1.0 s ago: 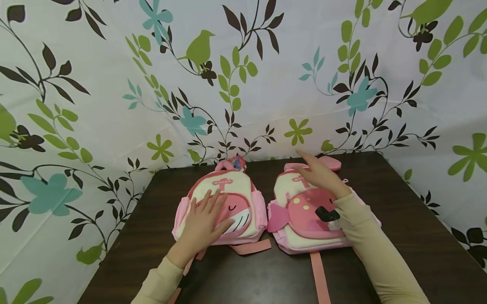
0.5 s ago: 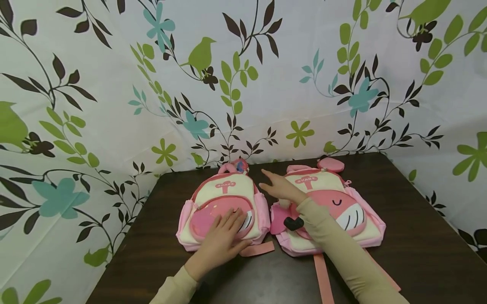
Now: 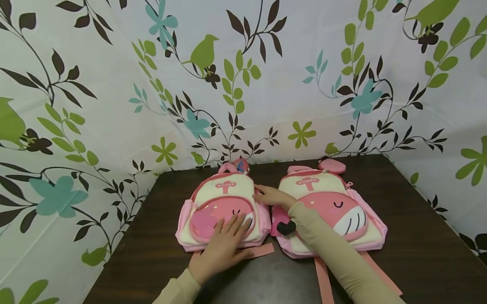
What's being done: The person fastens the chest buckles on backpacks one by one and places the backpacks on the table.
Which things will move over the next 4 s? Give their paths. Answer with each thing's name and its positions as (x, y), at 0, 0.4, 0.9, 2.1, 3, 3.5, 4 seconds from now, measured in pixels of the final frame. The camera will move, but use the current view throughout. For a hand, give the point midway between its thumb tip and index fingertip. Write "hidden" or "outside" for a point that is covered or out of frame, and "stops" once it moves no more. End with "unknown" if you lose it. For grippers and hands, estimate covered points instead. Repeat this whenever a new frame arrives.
pink whale backpack with blue tag: (224, 211) (223, 212) (222, 209) (225, 197) (207, 197) (201, 196) (196, 196)
left hand: (250, 240) (250, 238) (245, 229) (208, 196) (178, 187) (168, 187) (159, 186)
right hand: (251, 192) (251, 192) (248, 181) (227, 149) (203, 154) (215, 168) (214, 180)

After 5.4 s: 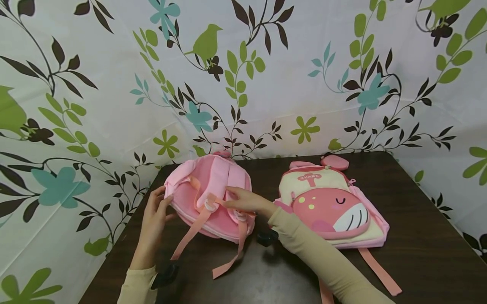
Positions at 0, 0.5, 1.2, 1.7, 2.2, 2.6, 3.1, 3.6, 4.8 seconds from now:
pink whale backpack with blue tag: (212, 197) (226, 200) (228, 205) stops
left hand: (165, 192) (179, 208) (181, 233) (180, 233) (170, 207) (197, 203) (223, 215) (226, 222) (226, 218)
right hand: (219, 198) (231, 204) (232, 217) (232, 216) (247, 191) (255, 192) (253, 206) (254, 212) (254, 213)

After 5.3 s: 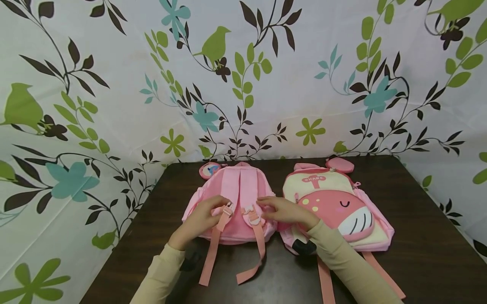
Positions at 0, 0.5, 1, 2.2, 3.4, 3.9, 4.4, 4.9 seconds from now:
left hand: (226, 212) (226, 209) (227, 208) (221, 193) (223, 184) (226, 184) (230, 186) (231, 186)
right hand: (257, 212) (257, 212) (249, 211) (232, 221) (242, 192) stops

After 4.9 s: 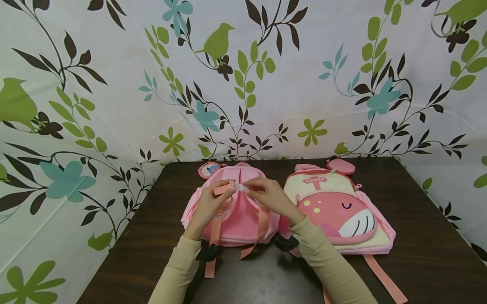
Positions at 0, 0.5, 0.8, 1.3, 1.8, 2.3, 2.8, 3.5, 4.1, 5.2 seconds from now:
left hand: (232, 188) (233, 188) (233, 188) (229, 193) (229, 199) (231, 201) (230, 202) (225, 215) (224, 213) (254, 199)
right hand: (242, 190) (241, 190) (241, 190) (241, 194) (239, 198) (237, 200) (237, 201) (233, 213) (235, 210) (297, 190)

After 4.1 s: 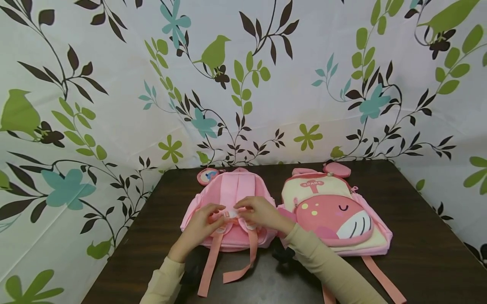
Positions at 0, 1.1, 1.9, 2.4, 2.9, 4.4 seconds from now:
left hand: (223, 217) (252, 202) (286, 212) (291, 223) unknown
right hand: (234, 214) (294, 192) (314, 229) (316, 248) (316, 246) (350, 200)

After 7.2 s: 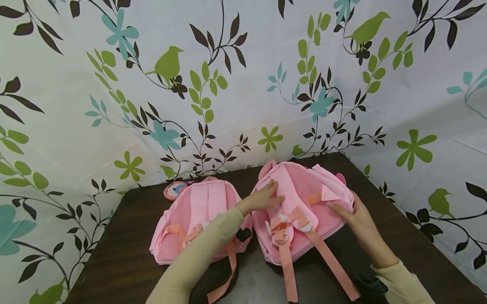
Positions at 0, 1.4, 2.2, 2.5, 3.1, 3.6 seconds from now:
pink whale backpack with pink tag: (300, 209) (303, 197) stops
left hand: (280, 191) (290, 191) (283, 194) (281, 208) (290, 219) (290, 218)
right hand: (337, 198) (348, 201) (345, 183) (318, 191) (300, 210) (299, 211)

